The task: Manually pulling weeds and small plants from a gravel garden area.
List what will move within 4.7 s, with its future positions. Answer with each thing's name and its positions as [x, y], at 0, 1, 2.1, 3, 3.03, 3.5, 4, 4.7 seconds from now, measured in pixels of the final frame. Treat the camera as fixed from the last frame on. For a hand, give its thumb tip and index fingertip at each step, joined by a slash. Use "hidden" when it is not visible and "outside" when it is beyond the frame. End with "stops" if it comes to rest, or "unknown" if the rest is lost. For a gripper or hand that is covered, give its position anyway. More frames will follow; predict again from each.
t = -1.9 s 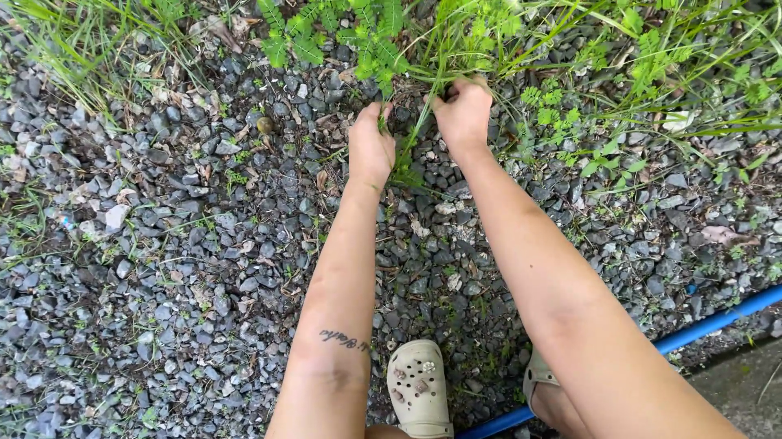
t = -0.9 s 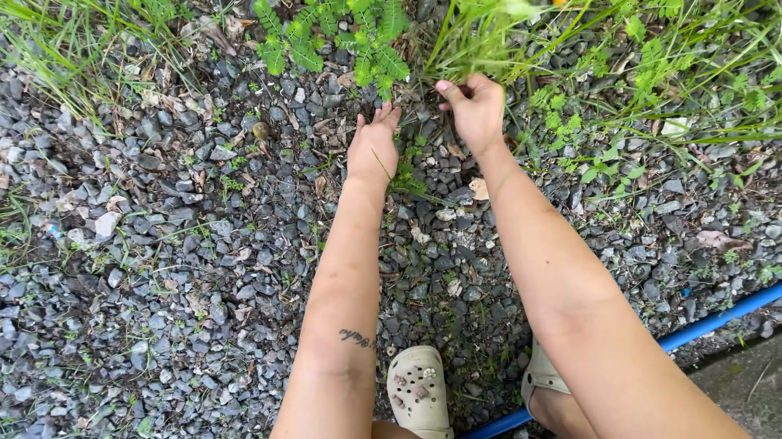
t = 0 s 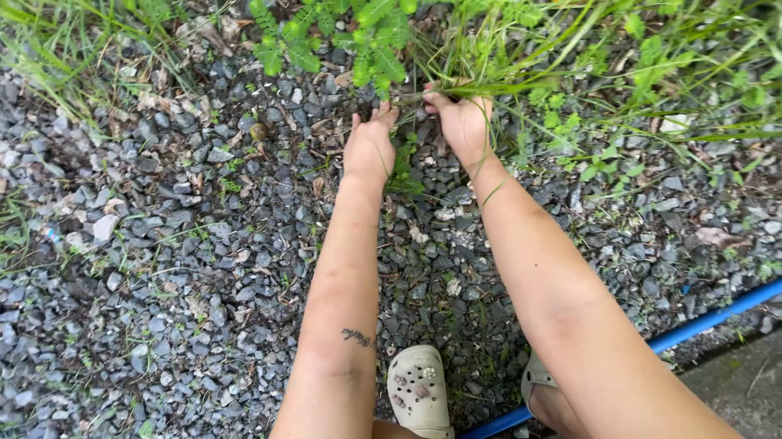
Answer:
clump of long grass: [489, 55] [531, 60] [524, 60] [457, 48] [457, 51] [480, 60] [513, 46] [452, 39]
small green weed sprigs: [403, 177] [414, 189] stops
left hand: [376, 137]/[395, 108] [407, 127]/[412, 77] [409, 138]/[422, 92] [409, 137]/[420, 94] [408, 137]/[421, 94] [409, 140]/[420, 96] [404, 139]/[417, 97] [407, 144]/[414, 99]
right hand: [430, 90]/[432, 86] [486, 87]/[508, 87] [489, 80]/[493, 81] [436, 92]/[463, 50] [436, 95]/[460, 58] [472, 90]/[471, 80] [473, 67]/[490, 63] [463, 65]/[467, 51]

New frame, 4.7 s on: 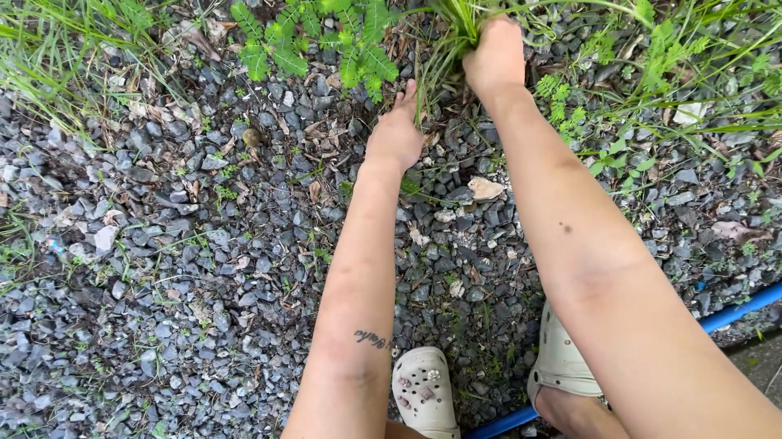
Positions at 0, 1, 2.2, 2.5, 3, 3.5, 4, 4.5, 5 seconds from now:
clump of long grass: [462, 22] [480, 17] [426, 32] [421, 34] [526, 38] [446, 55] [337, 63] [279, 109] [254, 127]
small green weed sprigs: [411, 188] [411, 188] [411, 188] [411, 188] [411, 188] [411, 188] [411, 188] [413, 170] [410, 156]
left hand: [409, 135]/[419, 88] [407, 138]/[424, 91] [408, 139]/[427, 93] [412, 139]/[427, 94] [407, 135]/[427, 99] [426, 97]/[408, 79] [370, 94]/[380, 93] [299, 131]/[312, 145] [273, 143]/[292, 154]
right hand: [473, 51]/[477, 36] [464, 39]/[468, 23] [434, 58]/[439, 42] [439, 64]/[436, 49] [496, 58]/[489, 55] [448, 95]/[444, 81] [405, 153]/[394, 129] [431, 180]/[419, 145] [432, 157]/[421, 157]

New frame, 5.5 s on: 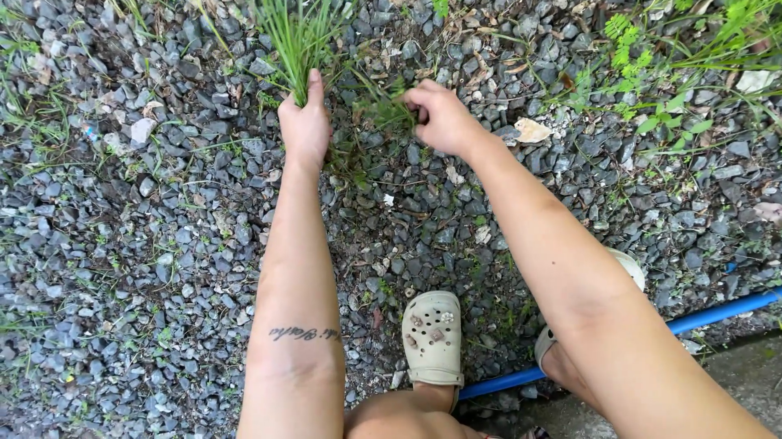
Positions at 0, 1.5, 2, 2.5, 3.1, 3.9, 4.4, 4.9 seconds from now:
clump of long grass: [299, 51] [290, 64] [268, 68] [256, 75] [265, 70] [328, 36] [370, 21] [359, 17]
small green weed sprigs: [391, 112] [395, 49] [389, 60] [359, 142] [385, 70] [364, 40] hidden hidden
left hand: [314, 73]/[324, 101] [306, 80]/[321, 96] [286, 84]/[303, 97] [274, 94]/[294, 108] [288, 90]/[305, 105] [360, 56]/[362, 64] [360, 81]/[347, 58] [357, 73]/[351, 58]
right hand: [416, 130]/[401, 109] [394, 78]/[391, 66] [408, 81]/[385, 66] [378, 153]/[362, 133] [374, 104]/[366, 100] [384, 67]/[383, 33] [435, 30]/outside [453, 19]/[451, 8]

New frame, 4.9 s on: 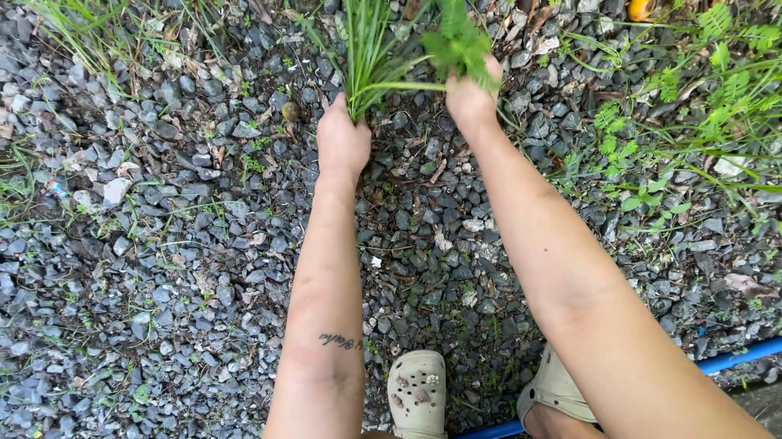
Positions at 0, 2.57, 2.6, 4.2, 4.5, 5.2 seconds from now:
clump of long grass: [364, 61] [344, 66] [345, 66] [343, 63] [336, 60] [264, 100]
feathery leafy weed: [459, 46] [408, 0] [411, 2] hidden outside [398, 25]
left hand: [359, 115]/[354, 100] [358, 105]/[351, 96] [358, 105]/[351, 97] [354, 100]/[349, 93] [351, 97]/[347, 91] [291, 141]/[287, 131]
right hand: [454, 66]/[453, 56] [423, 8]/outside [423, 8]/outside unknown

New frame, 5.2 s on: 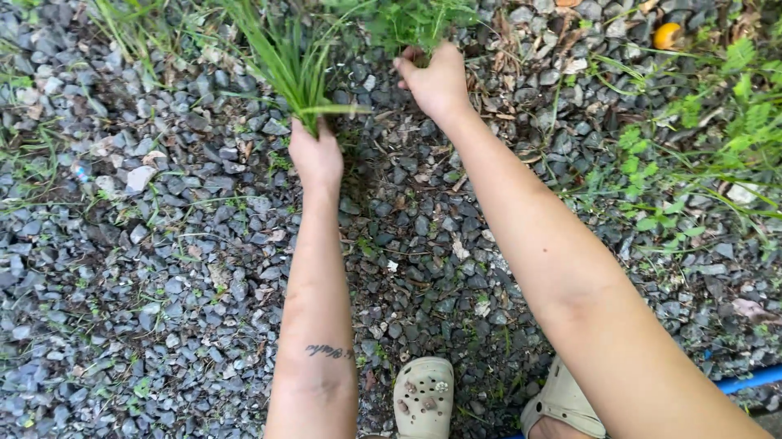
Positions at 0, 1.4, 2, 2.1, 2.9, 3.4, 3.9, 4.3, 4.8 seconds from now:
clump of long grass: [299, 79] [325, 76] [323, 76] [320, 76] [302, 131] [265, 151] [293, 143] [290, 148] [297, 174]
feathery leafy weed: [418, 21] [410, 6] [434, 8] [439, 13] [342, 95] [290, 161] [325, 149] [317, 146] [311, 162]
small round yellow-green fruit: [327, 111] [327, 111] [327, 111] [327, 111] [327, 111] [327, 111] [361, 131] [377, 134] [381, 144]
left hand: [318, 117]/[316, 109] [335, 119]/[326, 123] [333, 116]/[327, 118] [333, 114]/[324, 117] [338, 145]/[336, 142] [306, 171]/[297, 165] [334, 176]/[321, 171] [333, 178]/[322, 170] [343, 191]/[345, 193]
right hand: [397, 60]/[404, 57] [392, 14]/outside [424, 6]/outside [431, 18]/[443, 6] [355, 158]/[352, 148] [356, 158]/[356, 138] [378, 155]/[356, 141] [372, 169]/[372, 144] [386, 180]/[370, 155]

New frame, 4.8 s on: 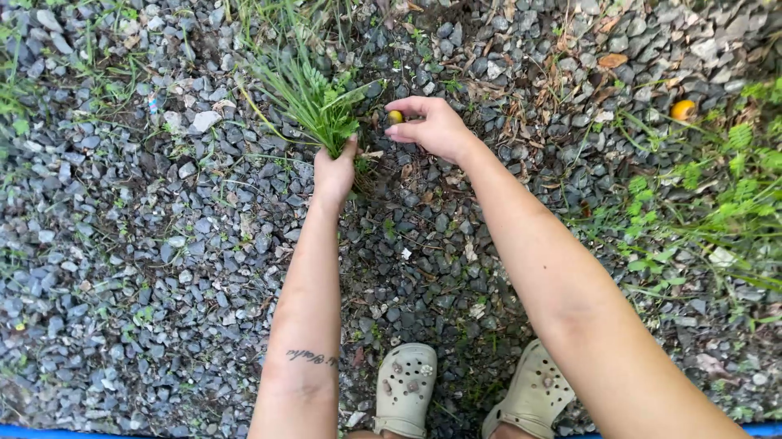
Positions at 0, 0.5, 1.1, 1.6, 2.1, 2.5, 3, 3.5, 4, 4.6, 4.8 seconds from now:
clump of long grass: [318, 110] [302, 131] [253, 155] [230, 170] [149, 180] [112, 239] [98, 303] [86, 403] outside outside outside
feathery leafy weed: [332, 104] [311, 112] [261, 132] [234, 152] [158, 163] [116, 225] [103, 279] [89, 380] outside outside outside
small round yellow-green fruit: [395, 116] [350, 130] [319, 166] [297, 181] [226, 185] [189, 236] [187, 293] [181, 383] outside hidden hidden
left hand: [354, 136]/[354, 142] [336, 138]/[334, 140] [301, 159]/[305, 156] [278, 169]/[280, 166] [202, 168]/[222, 175] [158, 225]/[177, 222] [160, 283]/[178, 281] [154, 377]/[172, 371] outside outside outside
right hand: [394, 131]/[386, 108] [354, 140]/[343, 125] [331, 175]/[312, 158] [317, 168]/[292, 161] [292, 180]/[278, 165] [272, 198]/[254, 196] [239, 261]/[218, 258] [204, 332]/[187, 329] [150, 438]/[130, 438] outside outside

